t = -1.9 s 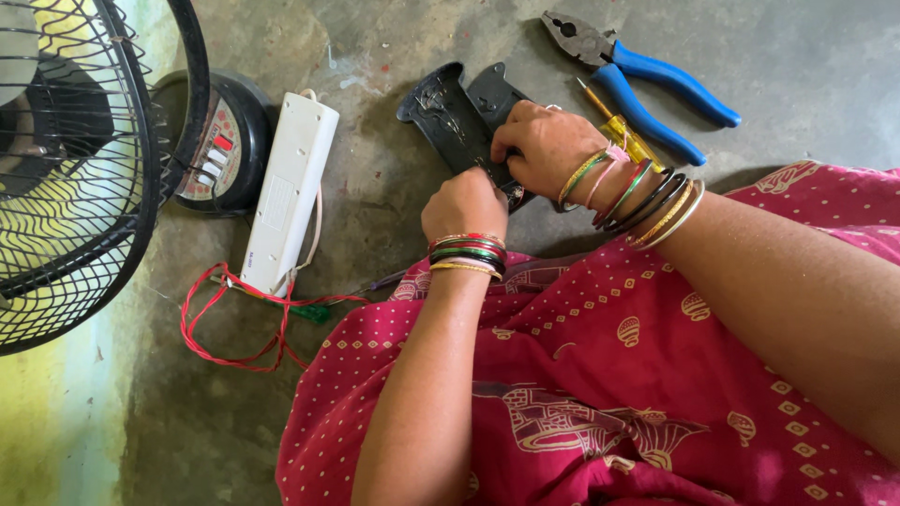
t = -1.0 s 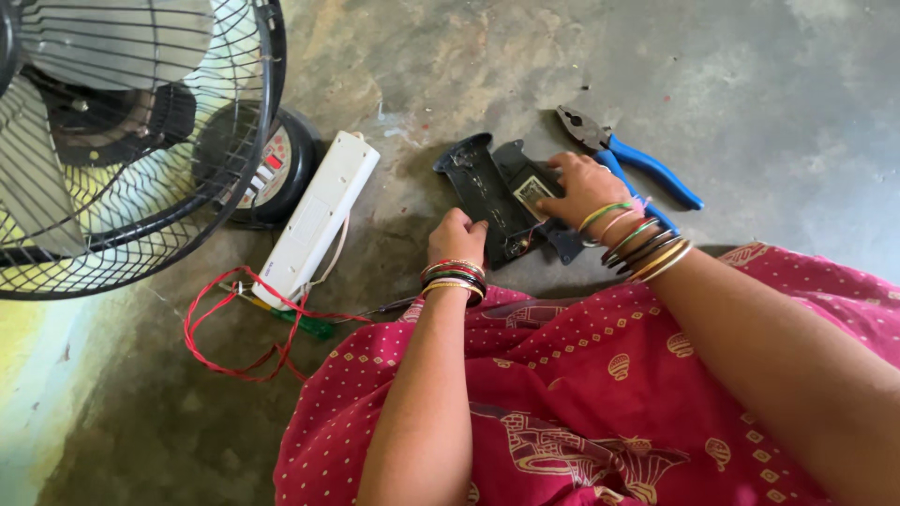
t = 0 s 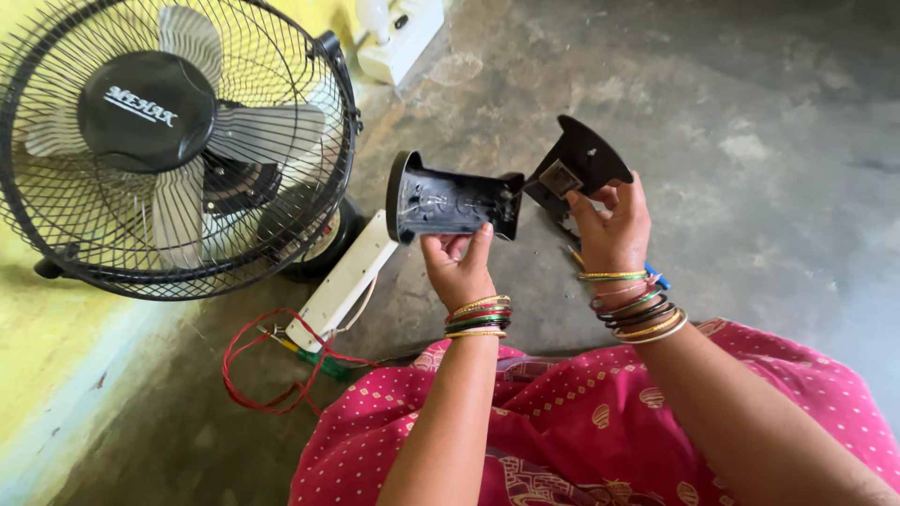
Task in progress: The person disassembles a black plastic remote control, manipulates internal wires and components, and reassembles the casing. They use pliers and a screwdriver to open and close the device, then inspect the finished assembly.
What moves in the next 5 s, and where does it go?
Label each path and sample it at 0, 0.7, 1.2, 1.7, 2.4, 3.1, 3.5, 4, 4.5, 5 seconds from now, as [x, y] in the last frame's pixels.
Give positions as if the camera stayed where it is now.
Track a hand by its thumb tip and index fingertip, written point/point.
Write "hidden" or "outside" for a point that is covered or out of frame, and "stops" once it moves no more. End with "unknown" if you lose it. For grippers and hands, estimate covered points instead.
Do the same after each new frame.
black plastic device body with LEDs and red switch: [453, 202] [422, 193] [364, 266] [371, 277] [452, 246] [477, 261] [470, 261] [490, 261] [521, 294] [517, 285]
black plastic back cover: [574, 176] [586, 209] [579, 242] [602, 259] [572, 222] [542, 212] [544, 210] [545, 211] [524, 244] [522, 263]
left hand: [485, 227]/[455, 218] [465, 231]/[427, 217] [414, 328]/[319, 309] [444, 335]/[369, 338] [483, 264]/[455, 264] [497, 261]/[500, 269] [491, 238]/[485, 243] [469, 266]/[461, 261] [501, 280]/[493, 277] [506, 270]/[501, 276]
right hand: [572, 196]/[595, 173] [594, 229]/[599, 222] [574, 274]/[593, 253] [597, 304]/[628, 277] [577, 244]/[595, 226] [546, 228]/[554, 224] [550, 226]/[559, 223] [555, 223]/[562, 221] [549, 250]/[543, 237] [540, 260]/[534, 249]

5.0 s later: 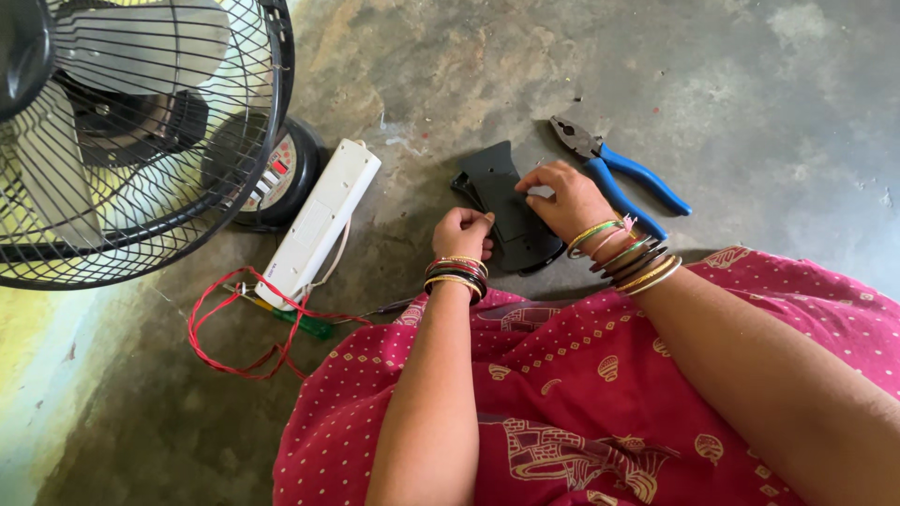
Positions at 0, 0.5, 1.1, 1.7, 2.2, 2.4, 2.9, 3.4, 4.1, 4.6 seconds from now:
black plastic device body with LEDs and red switch: [503, 232] [486, 209] [469, 207] [471, 234] [474, 212] [471, 205] [469, 206] [459, 187] [472, 167] [475, 167]
black plastic back cover: [509, 207] [499, 194] [478, 193] [478, 219] [479, 198] [475, 193] [470, 193] [459, 181] hidden hidden
left hand: [490, 214]/[484, 222] [483, 208]/[480, 214] [466, 192]/[464, 173] [457, 228]/[442, 181] [473, 211]/[454, 173] [465, 200]/[450, 167] [458, 190]/[456, 170] [420, 187]/[411, 165] [403, 188]/[402, 180] [411, 194]/[405, 175]
right hand: [532, 202]/[524, 189] [497, 252]/[514, 169] [499, 242]/[493, 170] [528, 288]/[499, 194] [513, 249]/[493, 184] [513, 245]/[491, 188] [506, 245]/[485, 192] [530, 194]/[517, 180] [539, 178]/[527, 163] [554, 158]/[542, 141]

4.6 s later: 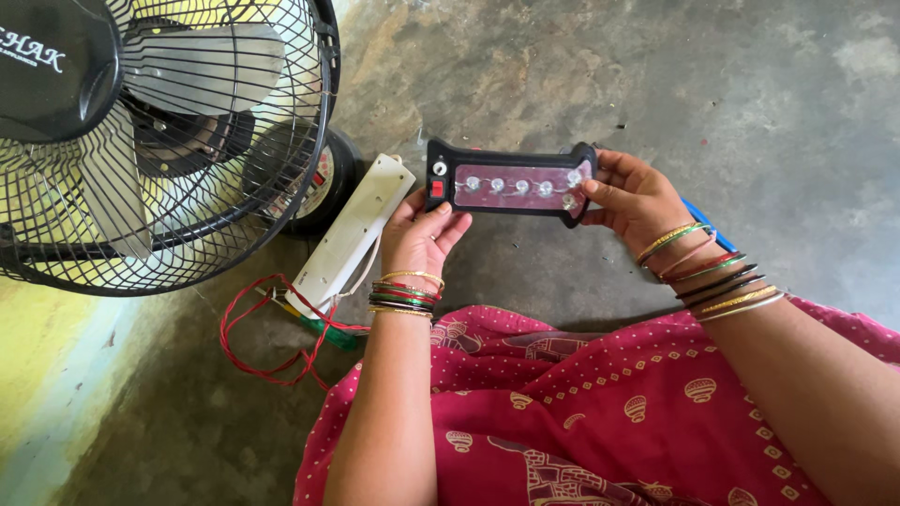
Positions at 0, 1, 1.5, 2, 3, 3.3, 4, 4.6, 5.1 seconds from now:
black plastic device body with LEDs and red switch: [509, 184] [497, 194] [492, 213] [500, 212] [523, 248] [521, 249] [523, 247] [465, 170] [479, 173]
black plastic back cover: hidden hidden [492, 194] [499, 195] [522, 243] [521, 245] [523, 242] [467, 167] [481, 170]
left hand: [444, 208]/[438, 188] [436, 209]/[434, 192] [392, 188]/[413, 179] [409, 190]/[411, 175] [476, 243]/[469, 224] [479, 250]/[465, 226] [464, 271]/[457, 223] [455, 231]/[414, 189] [463, 232]/[422, 190]
right hand: [591, 181]/[580, 161] [573, 206]/[577, 168] [571, 213]/[564, 187] [577, 208]/[574, 191] [576, 240]/[563, 195] [572, 243]/[560, 200] [579, 269]/[559, 199] [560, 260]/[535, 216] [549, 248]/[546, 217]

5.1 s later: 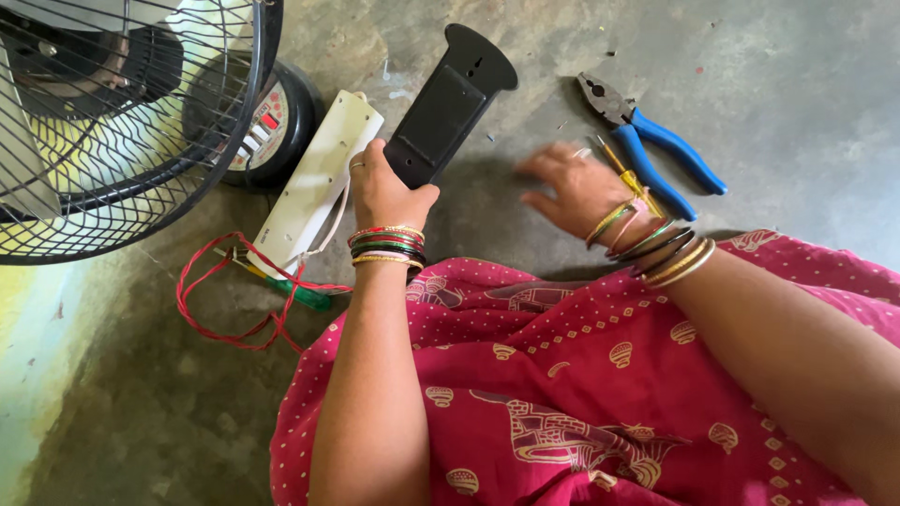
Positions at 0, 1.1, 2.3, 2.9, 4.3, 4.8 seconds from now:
black plastic device body with LEDs and red switch: [442, 118] [493, 191] [488, 195] [493, 196] [542, 452] [566, 493]
black plastic back cover: [443, 114] [493, 187] [488, 191] [493, 193] [542, 449] [566, 491]
left hand: [428, 187]/[378, 141] [452, 243]/[429, 186] [447, 248]/[425, 189] [449, 248]/[425, 181] [400, 504]/[355, 415] [405, 497]/[368, 408]
right hand: [522, 200]/[518, 165] [550, 209]/[533, 133] [543, 217]/[521, 136] [544, 217]/[520, 132] [761, 463]/[722, 382] outside/[802, 463]

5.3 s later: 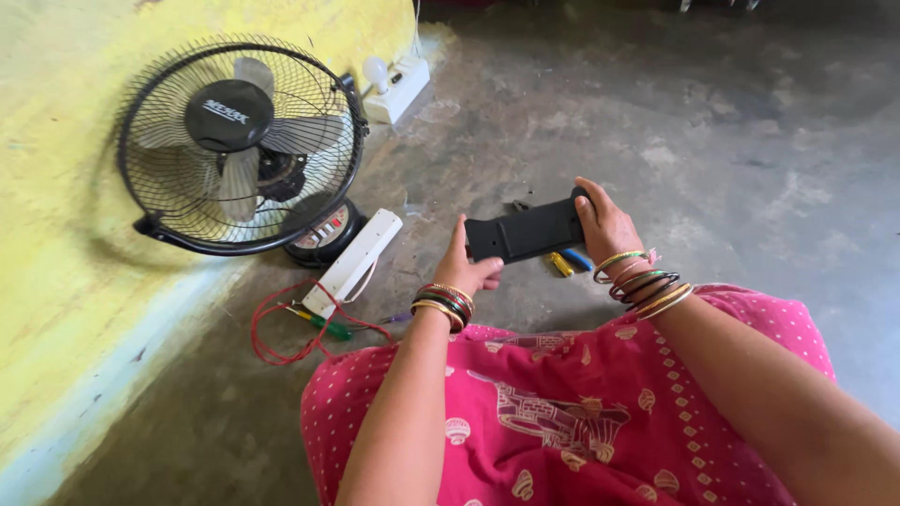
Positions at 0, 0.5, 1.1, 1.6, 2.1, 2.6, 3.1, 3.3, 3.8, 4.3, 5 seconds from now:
black plastic device body with LEDs and red switch: [526, 235] [507, 249] [489, 264] [472, 237] [465, 235] [474, 247] [473, 247] [473, 245] [477, 250] [485, 258] [495, 250]
black plastic back cover: [526, 232] [507, 247] [489, 262] [472, 235] [466, 233] [474, 245] [473, 245] [473, 243] [478, 248] [485, 256] [495, 248]
blue-handled pliers: [570, 254] [570, 254] [570, 254] [552, 221] [547, 221] [585, 195] [609, 201] stops
small yellow screwdriver: [558, 261] [549, 244] [540, 225] hidden hidden hidden [574, 199] [547, 202] [550, 209] [553, 217] [553, 239]
left hand: [495, 263]/[459, 216] [483, 265]/[465, 238] [464, 277]/[450, 258] [450, 257]/[431, 243] [447, 254]/[427, 243] [454, 265]/[435, 252] [453, 267]/[433, 253] [453, 266]/[432, 252] [456, 269]/[437, 255] [462, 278]/[440, 260] [492, 277]/[470, 243]
right hand: [580, 198]/[581, 180] [545, 221]/[545, 215] [532, 243]/[534, 228] [560, 235]/[575, 213] [565, 240]/[577, 224] [600, 220]/[612, 214] [574, 208]/[572, 205] [552, 211]/[548, 198] [547, 223]/[545, 219] [552, 231]/[555, 223] [553, 246]/[556, 240]

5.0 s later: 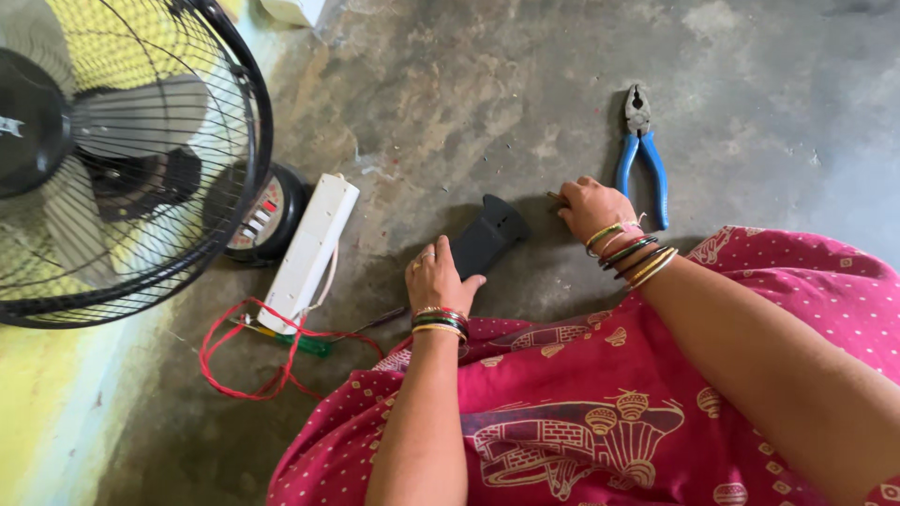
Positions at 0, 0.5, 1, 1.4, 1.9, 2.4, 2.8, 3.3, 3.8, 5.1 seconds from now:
black plastic device body with LEDs and red switch: [478, 243] [482, 238] [478, 241] [481, 244] [488, 236] [494, 237] [435, 236] [438, 251] [439, 265] [503, 235]
black plastic back cover: [478, 240] [482, 235] [477, 239] [480, 241] [487, 234] [494, 234] [434, 233] [438, 248] [439, 263] [502, 233]
small yellow screwdriver: [560, 198] [539, 185] [502, 202] [497, 202] [579, 158] [567, 184] [563, 184] [562, 193] [569, 188] [520, 222]
left hand: [480, 279]/[440, 235] [477, 278]/[442, 237] [478, 272]/[446, 236] [466, 261]/[447, 238] [481, 271]/[448, 233] [491, 274]/[454, 230] [455, 259]/[408, 253] [395, 232]/[399, 199] [438, 259]/[459, 248] [485, 236]/[479, 219]
right hand: [562, 213]/[565, 201] [539, 210]/[544, 203] [505, 227]/[506, 217] [503, 229]/[504, 217] [573, 187]/[572, 179] [569, 197]/[573, 185] [565, 198]/[570, 189] [563, 207]/[568, 199] [564, 202]/[567, 194] [523, 234]/[522, 225]

